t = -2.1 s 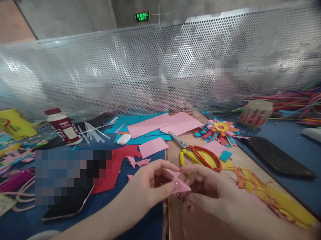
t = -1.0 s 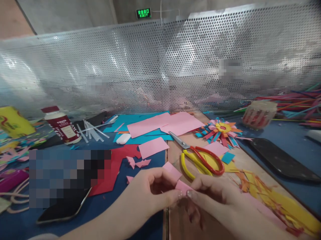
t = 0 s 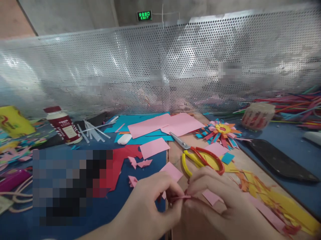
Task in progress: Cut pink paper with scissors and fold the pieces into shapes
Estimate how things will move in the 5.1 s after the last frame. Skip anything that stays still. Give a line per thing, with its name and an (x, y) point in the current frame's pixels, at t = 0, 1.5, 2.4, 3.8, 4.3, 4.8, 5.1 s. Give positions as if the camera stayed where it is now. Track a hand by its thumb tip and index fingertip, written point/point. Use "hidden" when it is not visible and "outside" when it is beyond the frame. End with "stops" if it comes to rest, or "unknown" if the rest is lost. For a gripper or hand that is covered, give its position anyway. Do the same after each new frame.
small folded pink paper piece: (182, 197) (189, 204) (188, 199) (181, 188) (182, 195) (183, 200) (182, 203)
left hand: (181, 200)/(184, 206) (191, 204)/(184, 206) (187, 196)/(180, 198) (181, 187)/(178, 194) (187, 191)/(187, 193) (186, 193)/(186, 199) (184, 194)/(187, 197)
right hand: (188, 200)/(186, 202) (189, 214)/(196, 226) (195, 205)/(204, 225) (198, 188)/(186, 185) (195, 193)/(189, 195) (199, 204)/(189, 207) (203, 217)/(189, 208)

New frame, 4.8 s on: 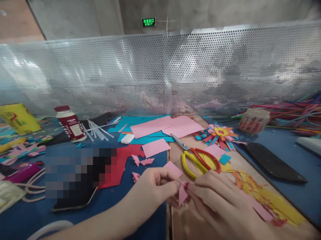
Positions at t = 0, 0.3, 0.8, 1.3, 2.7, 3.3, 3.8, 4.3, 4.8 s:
small folded pink paper piece: (183, 192) (183, 194) (184, 192) (184, 192) (181, 187) (184, 195) (185, 196) (185, 197) (184, 200)
left hand: (186, 185)/(186, 191) (184, 186)/(187, 190) (183, 189)/(188, 190) (182, 189)/(187, 190) (180, 181)/(181, 191) (185, 187)/(185, 198) (185, 190)/(186, 195) (183, 192)/(183, 197) (182, 194)/(183, 199)
right hand: (197, 195)/(189, 198) (201, 205)/(188, 199) (209, 206)/(191, 201) (210, 203)/(194, 202) (199, 206)/(187, 198) (186, 193)/(189, 201) (186, 192)/(190, 201) (185, 193)/(190, 202) (185, 196)/(192, 205)

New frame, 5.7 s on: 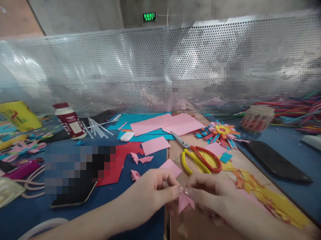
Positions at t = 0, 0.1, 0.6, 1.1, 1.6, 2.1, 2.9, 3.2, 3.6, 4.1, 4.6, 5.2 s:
small folded pink paper piece: (185, 200) (185, 200) (184, 200) (183, 201) (184, 199) (185, 189) (183, 185) (182, 185) (182, 185) (182, 197) (183, 186) (182, 184)
left hand: (182, 190)/(179, 199) (183, 189)/(180, 198) (186, 189)/(181, 200) (185, 193)/(180, 199) (183, 187)/(182, 198) (184, 186)/(181, 190) (186, 187)/(180, 191) (185, 194)/(179, 192) (184, 200)/(181, 195) (187, 209)/(186, 206) (189, 196)/(189, 200) (189, 198)/(188, 199)
right hand: (186, 191)/(189, 203) (185, 193)/(189, 203) (182, 195)/(189, 203) (182, 196)/(188, 204) (187, 191)/(189, 203) (187, 178)/(191, 191) (190, 202)/(183, 184) (192, 203)/(179, 198) (195, 205)/(181, 200) (199, 209)/(184, 209) (193, 192)/(188, 195) (185, 184)/(186, 186)

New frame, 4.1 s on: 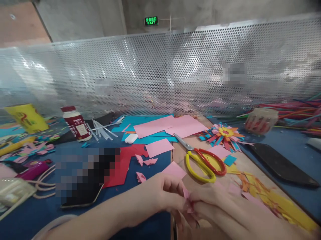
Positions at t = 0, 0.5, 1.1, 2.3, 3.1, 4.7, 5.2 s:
small folded pink paper piece: (188, 199) (188, 188) (187, 186) (189, 185) (188, 190) (191, 192) (191, 192)
left hand: (194, 211)/(192, 208) (195, 198)/(195, 203) (195, 201)/(193, 201) (193, 198)/(192, 202) (195, 202)/(194, 208) (199, 205)/(196, 208) (199, 206)/(195, 208)
right hand: (205, 212)/(190, 211) (198, 195)/(194, 197) (191, 187)/(191, 188) (187, 187)/(188, 192) (189, 191)/(194, 200) unknown

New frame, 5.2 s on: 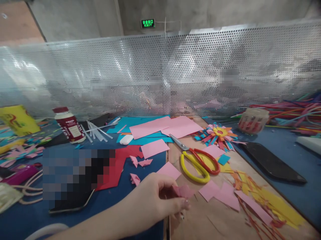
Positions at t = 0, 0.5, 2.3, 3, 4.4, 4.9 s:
small folded pink paper piece: (184, 192) (182, 185) (182, 191) (178, 188) (177, 184) (177, 182)
left hand: (191, 206)/(188, 208) (189, 194)/(188, 201) (180, 228)/(185, 221) (183, 198)/(186, 209) (183, 185)/(184, 203) (180, 183)/(179, 197)

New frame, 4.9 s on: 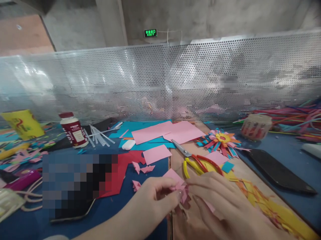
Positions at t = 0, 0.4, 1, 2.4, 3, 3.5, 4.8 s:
small folded pink paper piece: (182, 191) (179, 195) (181, 193) (183, 202) (185, 201) (183, 202) (189, 209)
left hand: (185, 192)/(184, 207) (185, 202)/(184, 217) (190, 198)/(184, 206) (184, 201)/(186, 215) (183, 201)/(185, 211) (182, 203)/(186, 213) (186, 211)/(187, 216)
right hand: (201, 200)/(187, 195) (186, 195)/(184, 202) (186, 191)/(185, 200) (198, 208)/(182, 202) (200, 200)/(185, 203) (184, 197)/(185, 204) (186, 198)/(192, 214)

